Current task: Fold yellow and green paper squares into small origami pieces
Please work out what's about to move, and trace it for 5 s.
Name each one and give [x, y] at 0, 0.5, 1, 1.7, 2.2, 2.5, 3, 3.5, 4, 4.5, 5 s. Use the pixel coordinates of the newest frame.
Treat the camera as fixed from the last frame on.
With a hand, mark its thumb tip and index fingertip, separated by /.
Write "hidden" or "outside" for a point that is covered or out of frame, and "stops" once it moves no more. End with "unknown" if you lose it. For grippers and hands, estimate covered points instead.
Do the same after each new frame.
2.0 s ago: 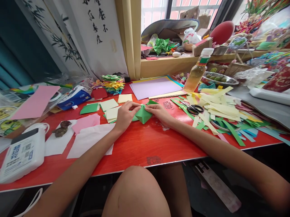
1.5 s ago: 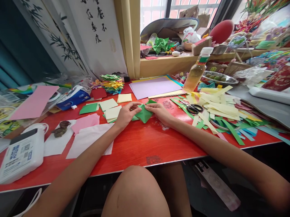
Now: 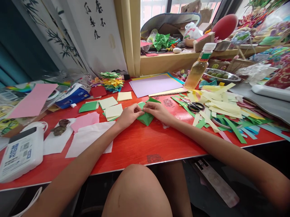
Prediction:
small green origami piece: [146, 116] [143, 110] [144, 106] [143, 106] [143, 105] [143, 105] [143, 108] [143, 106] [143, 107] [141, 106] [140, 110]
left hand: [146, 112]/[142, 113] [140, 108]/[138, 108] [142, 107]/[140, 107] [140, 104]/[140, 102] [142, 107]/[143, 103] [143, 108]/[145, 104] [143, 107]/[144, 107] [142, 106]/[142, 104] [138, 107]/[141, 107] [136, 102]/[137, 101] [137, 104]/[140, 100]
right hand: [144, 108]/[144, 112] [144, 105]/[146, 110] [148, 101]/[148, 106] [148, 103]/[144, 100] [148, 104]/[143, 101] [148, 104]/[143, 101] [146, 106]/[143, 106] [147, 104]/[143, 102] [149, 105]/[144, 105] [150, 104]/[144, 105] [142, 110]/[140, 107]

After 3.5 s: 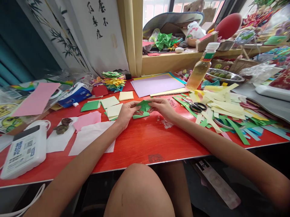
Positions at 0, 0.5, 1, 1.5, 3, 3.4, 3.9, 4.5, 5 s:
left hand: [143, 106]/[144, 104] [140, 107]/[142, 107] [138, 102]/[139, 100] [139, 104]/[142, 100] [141, 106]/[141, 101] [141, 106]/[141, 101] [142, 107]/[143, 107] [141, 108]/[145, 102] [142, 106]/[143, 103]
right hand: [149, 104]/[144, 101] [150, 105]/[145, 105] [151, 103]/[145, 105] [144, 109]/[142, 107] [143, 110]/[145, 114] [144, 109]/[147, 111] [145, 108]/[143, 107] [147, 105]/[149, 109] [149, 103]/[149, 102]

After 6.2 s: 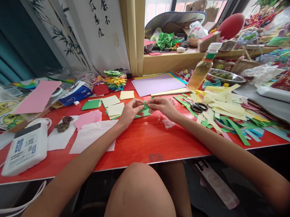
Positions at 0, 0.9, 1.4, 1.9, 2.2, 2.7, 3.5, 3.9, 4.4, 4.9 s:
left hand: [145, 106]/[144, 105] [147, 110]/[149, 102] [148, 110]/[151, 102] [148, 109]/[151, 98] [149, 110]/[151, 101] [146, 105]/[147, 105] [146, 106]/[148, 104] [144, 106]/[147, 99] [140, 104]/[145, 103] [144, 106]/[143, 109]
right hand: [148, 105]/[146, 105] [147, 104]/[150, 109] [148, 104]/[148, 108] [147, 104]/[149, 109] [147, 105]/[148, 111] [149, 101]/[149, 106] [147, 105]/[147, 110] [148, 102]/[151, 110] [147, 103]/[149, 110] [147, 106]/[150, 113]

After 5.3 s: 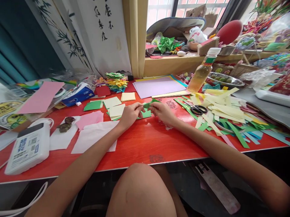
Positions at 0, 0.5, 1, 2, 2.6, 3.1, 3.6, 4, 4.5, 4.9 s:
small green origami piece: [146, 106] [146, 106] [146, 108] [138, 99] [156, 95] [168, 111] [168, 111] hidden hidden hidden
green paper square: [155, 101] [155, 101] [155, 101] [155, 101] [155, 101] [158, 103] [160, 94] [148, 102] [148, 108] [149, 110]
left hand: [144, 107]/[147, 109] [147, 109]/[145, 112] [146, 110]/[145, 114] [137, 99]/[140, 100] [142, 105]/[144, 100] [147, 117]/[147, 111] [147, 113]/[144, 107] [144, 101]/[147, 103] [144, 104]/[147, 104] [144, 107]/[145, 107]
right hand: [150, 108]/[150, 111] [148, 111]/[148, 112] [148, 113]/[148, 118] [155, 98]/[155, 106] [158, 96]/[157, 103] [163, 103]/[174, 110] [166, 94]/[162, 95] [151, 108]/[155, 110] [152, 104]/[149, 109] [151, 103]/[148, 107]

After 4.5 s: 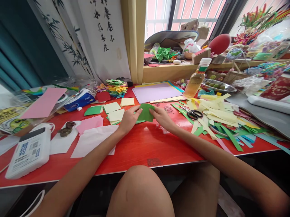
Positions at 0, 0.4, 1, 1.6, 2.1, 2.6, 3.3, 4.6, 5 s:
green paper square: [146, 113] [147, 115] [149, 115] [158, 106] [160, 114] stops
green paper square: [140, 121] [140, 121] [140, 121] [140, 121] [144, 114] [142, 106] [147, 110] [151, 111] [151, 112]
left hand: [142, 109]/[145, 109] [142, 112]/[143, 111] [143, 116]/[146, 114] [143, 113]/[142, 110] [144, 121]/[143, 117] [136, 103]/[136, 103] [136, 112]/[147, 107] [149, 122]/[154, 107] [149, 123]/[154, 107]
right hand: [149, 109]/[147, 114] [149, 108]/[146, 112] [149, 108]/[147, 111] [158, 100]/[155, 103] [160, 100]/[160, 94] [149, 108]/[148, 112] [157, 102]/[156, 104] [152, 105]/[147, 105] [152, 105]/[147, 105]

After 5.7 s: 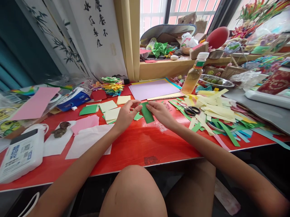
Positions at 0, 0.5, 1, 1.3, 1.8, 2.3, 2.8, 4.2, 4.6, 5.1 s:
green paper square: [147, 113] [147, 114] [149, 109] [156, 101] [156, 118] hidden hidden hidden [171, 112] [171, 112]
green paper square: [138, 116] [138, 116] [138, 116] [138, 116] [141, 113] [140, 112] [145, 107] [143, 108] [140, 120] [146, 118]
left hand: [142, 106]/[143, 104] [144, 109]/[140, 113] [150, 115]/[146, 120] [147, 116]/[145, 119] [140, 119]/[141, 115] [137, 114]/[138, 116] [141, 110]/[140, 112] [143, 110]/[141, 104] [144, 111]/[143, 113] [141, 110]/[139, 113]
right hand: [146, 105]/[145, 111] [147, 106]/[153, 113] [151, 101]/[153, 110] [160, 96]/[161, 104] [152, 106]/[148, 106] [151, 106]/[151, 111] [148, 105]/[144, 107] [146, 103]/[147, 109] [141, 114]/[146, 120] [143, 110]/[145, 115]

